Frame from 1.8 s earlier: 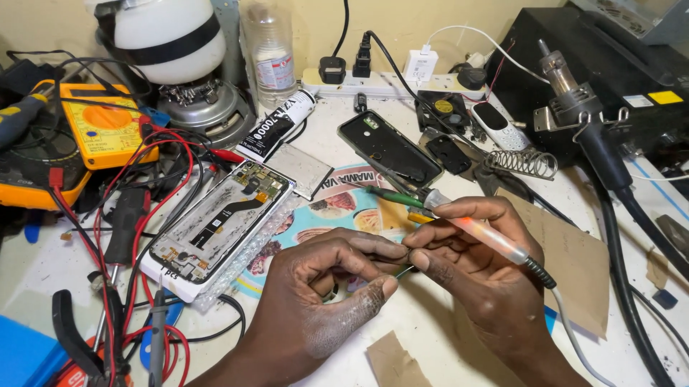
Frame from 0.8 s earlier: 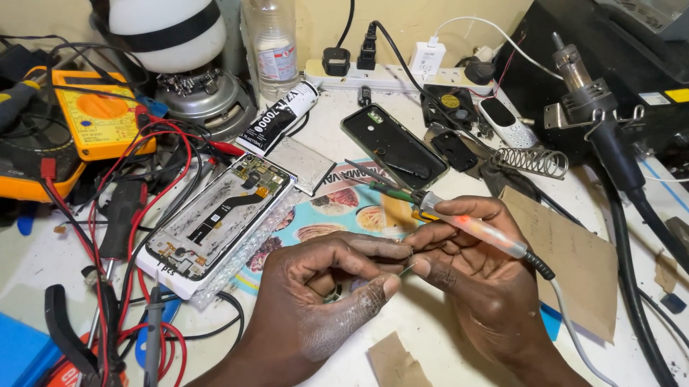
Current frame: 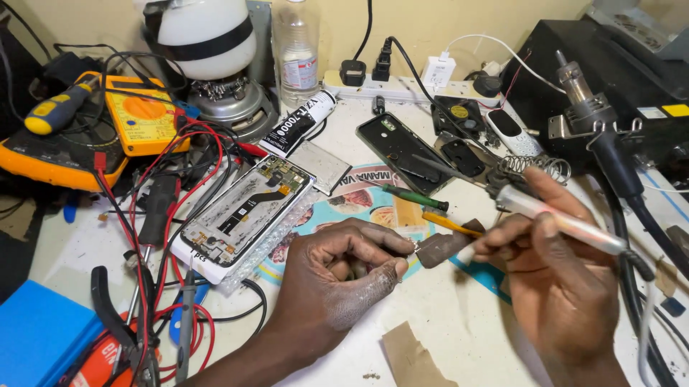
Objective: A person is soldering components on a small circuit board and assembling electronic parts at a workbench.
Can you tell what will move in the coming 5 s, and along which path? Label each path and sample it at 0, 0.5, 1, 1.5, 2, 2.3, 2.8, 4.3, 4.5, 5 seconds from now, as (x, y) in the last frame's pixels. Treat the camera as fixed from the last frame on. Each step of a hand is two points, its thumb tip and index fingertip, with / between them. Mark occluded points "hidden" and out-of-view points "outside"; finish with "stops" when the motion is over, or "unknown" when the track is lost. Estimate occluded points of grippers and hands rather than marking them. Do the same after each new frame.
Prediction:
soldering iron with translucent handle: (533, 210) (556, 321) (539, 325) stops
tiny metal connector: (416, 246) (409, 246) (401, 250) stops
left hand: (406, 267)/(395, 275) (398, 273)/(385, 283) (394, 270)/(377, 281) (394, 272)/(378, 279) (393, 273)/(377, 280) (393, 271)/(374, 281) (393, 270)/(377, 280) stops
right hand: (547, 222)/(531, 173) (597, 328)/(548, 332) (566, 339)/(535, 324) (563, 339)/(547, 313) (564, 336)/(546, 311) (564, 335)/(548, 314) (563, 335)/(544, 312) (563, 338)/(546, 314) (564, 335)/(548, 314) (556, 336)/(534, 318)

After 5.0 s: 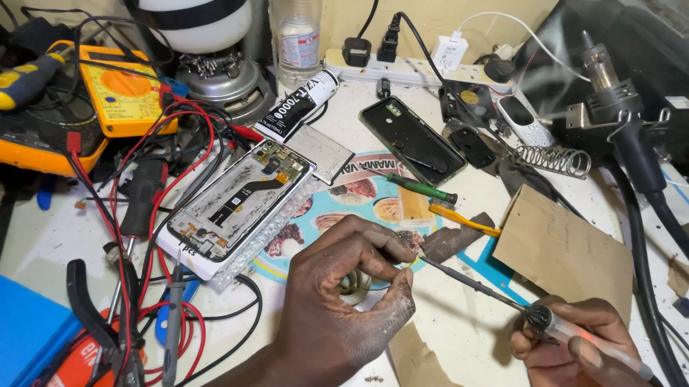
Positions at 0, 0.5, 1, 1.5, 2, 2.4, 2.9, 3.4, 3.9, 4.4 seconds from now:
soldering iron with translucent handle: (549, 321) (547, 321) (548, 321) (551, 320) (548, 322) (547, 322) (576, 319) (541, 351) (541, 331) (541, 333)
right hand: (571, 340)/(546, 319) (575, 344)/(558, 314) (574, 342)/(557, 314) (576, 338)/(554, 311) (575, 342)/(556, 317) (576, 344)/(558, 313) (616, 332)/(572, 322) (567, 363)/(546, 355) (582, 349)/(553, 324) (583, 350)/(556, 326)

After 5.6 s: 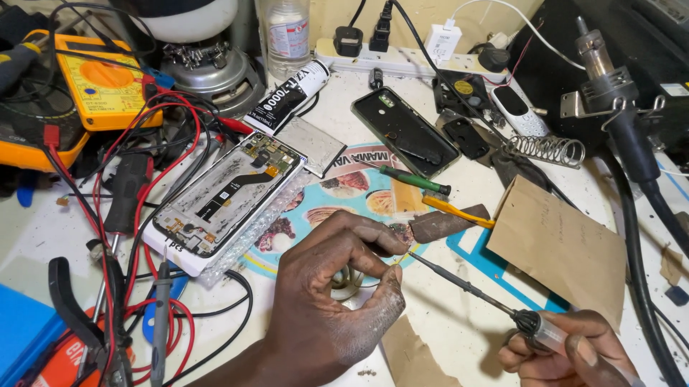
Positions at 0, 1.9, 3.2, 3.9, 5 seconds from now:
soldering iron with translucent handle: (537, 327) (523, 344) (526, 337) (537, 325) (540, 328)
left hand: (395, 268)/(385, 282) (398, 269)/(384, 288) (401, 272)/(389, 293) (405, 270)/(391, 289) (409, 270)/(392, 284)
right hand: (578, 345)/(554, 320) outside/(529, 348) (543, 351)/(537, 337) (549, 353)/(548, 331) (581, 340)/(552, 321)

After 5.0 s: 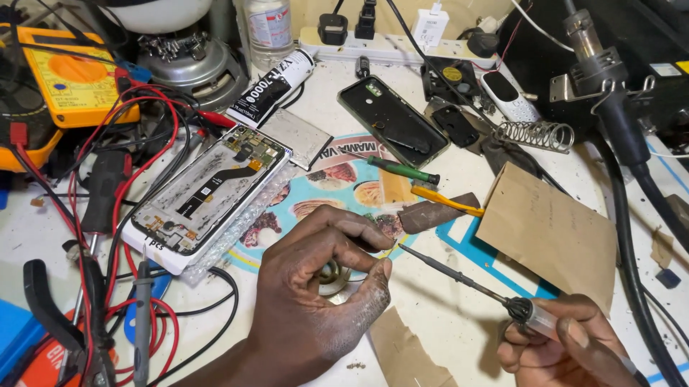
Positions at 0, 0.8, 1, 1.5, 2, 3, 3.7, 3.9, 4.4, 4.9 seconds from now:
soldering iron with translucent handle: (530, 314) (531, 314) (530, 315) (530, 314) (531, 313) (452, 256) (458, 256) (466, 253) stops
small spool of solder wire: (331, 276) (329, 278) (329, 278) (330, 277) (329, 276) (331, 290) (336, 293) (338, 290) (338, 283) (335, 281)
tiny metal connector: (394, 244) (392, 245) (393, 245) (394, 244) (396, 243) (403, 266) (411, 269) (411, 271) (412, 264) (410, 261)
left hand: (388, 260)/(370, 275) (388, 260)/(367, 278) (388, 260)/(368, 279) (386, 261)/(370, 278) (388, 262)/(368, 277) (408, 278)/(387, 294) (409, 283)/(391, 293) (406, 281)/(393, 293) (404, 276)/(390, 287) (402, 274)/(388, 287)
right hand: (570, 325)/(542, 307) (573, 328)/(543, 306) (572, 327)/(542, 306) (571, 327)/(540, 305) (569, 322)/(547, 304) (400, 277)/(430, 229) (406, 275)/(431, 227) (414, 276)/(439, 227) (414, 278)/(445, 228) (412, 270)/(451, 223)

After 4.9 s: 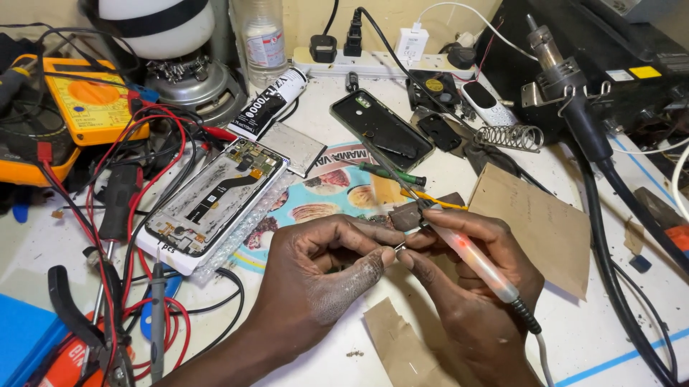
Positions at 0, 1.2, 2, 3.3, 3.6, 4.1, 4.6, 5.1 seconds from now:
soldering iron with translucent handle: (450, 234) (457, 232) (565, 301) (531, 316) (530, 314) (530, 315) (530, 315) (539, 314)
right hand: (403, 256)/(436, 212) (414, 256)/(441, 208) (603, 305)/(567, 295) (562, 334)/(542, 304) (560, 333)/(542, 304) (562, 334)/(540, 306) (563, 333)/(543, 306) (565, 331)/(543, 314)

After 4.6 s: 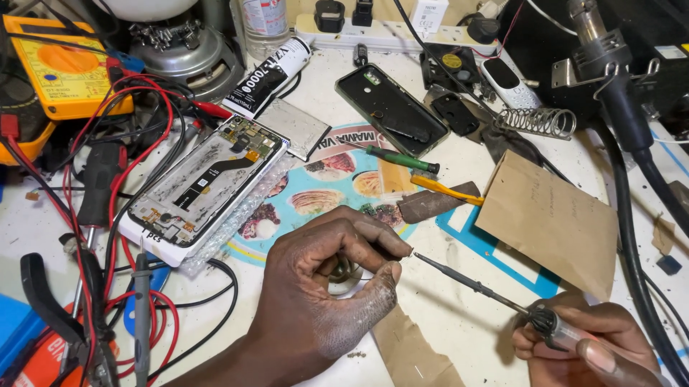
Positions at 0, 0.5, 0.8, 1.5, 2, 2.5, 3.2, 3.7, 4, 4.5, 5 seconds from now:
soldering iron with translucent handle: (551, 325) (557, 320) (509, 341) (560, 307) (571, 312) (483, 155) (460, 191) (467, 193) (465, 193) (481, 172) (510, 206)
small spool of solder wire: (342, 274) (341, 275) (333, 268) hidden hidden hidden (299, 319) (298, 321) (298, 321) (287, 326) hidden
tiny metal connector: (411, 253) (410, 248) (400, 234) (390, 247) (384, 253) stops
small green circuit board: (384, 211) (384, 211) hidden hidden hidden hidden (372, 216) (367, 217) (365, 216) stops
left hand: (399, 268)/(383, 278) (396, 268)/(383, 278) (399, 249)/(385, 265) (378, 228)/(422, 220) (352, 253)/(392, 204) (347, 249)/(348, 261) (350, 229)/(351, 232) (337, 252)/(353, 244) (340, 249)/(351, 253) outside/(350, 338) (328, 286)/(329, 280)
right hand: (589, 348)/(567, 316) (587, 341)/(561, 319) (511, 375)/(504, 333) (531, 297)/(534, 285) (552, 310)/(559, 278) (453, 147)/(429, 134) (429, 187)/(413, 171) (435, 183)/(419, 170) (433, 185)/(418, 170) (454, 172)/(464, 144) (525, 196)/(512, 196)

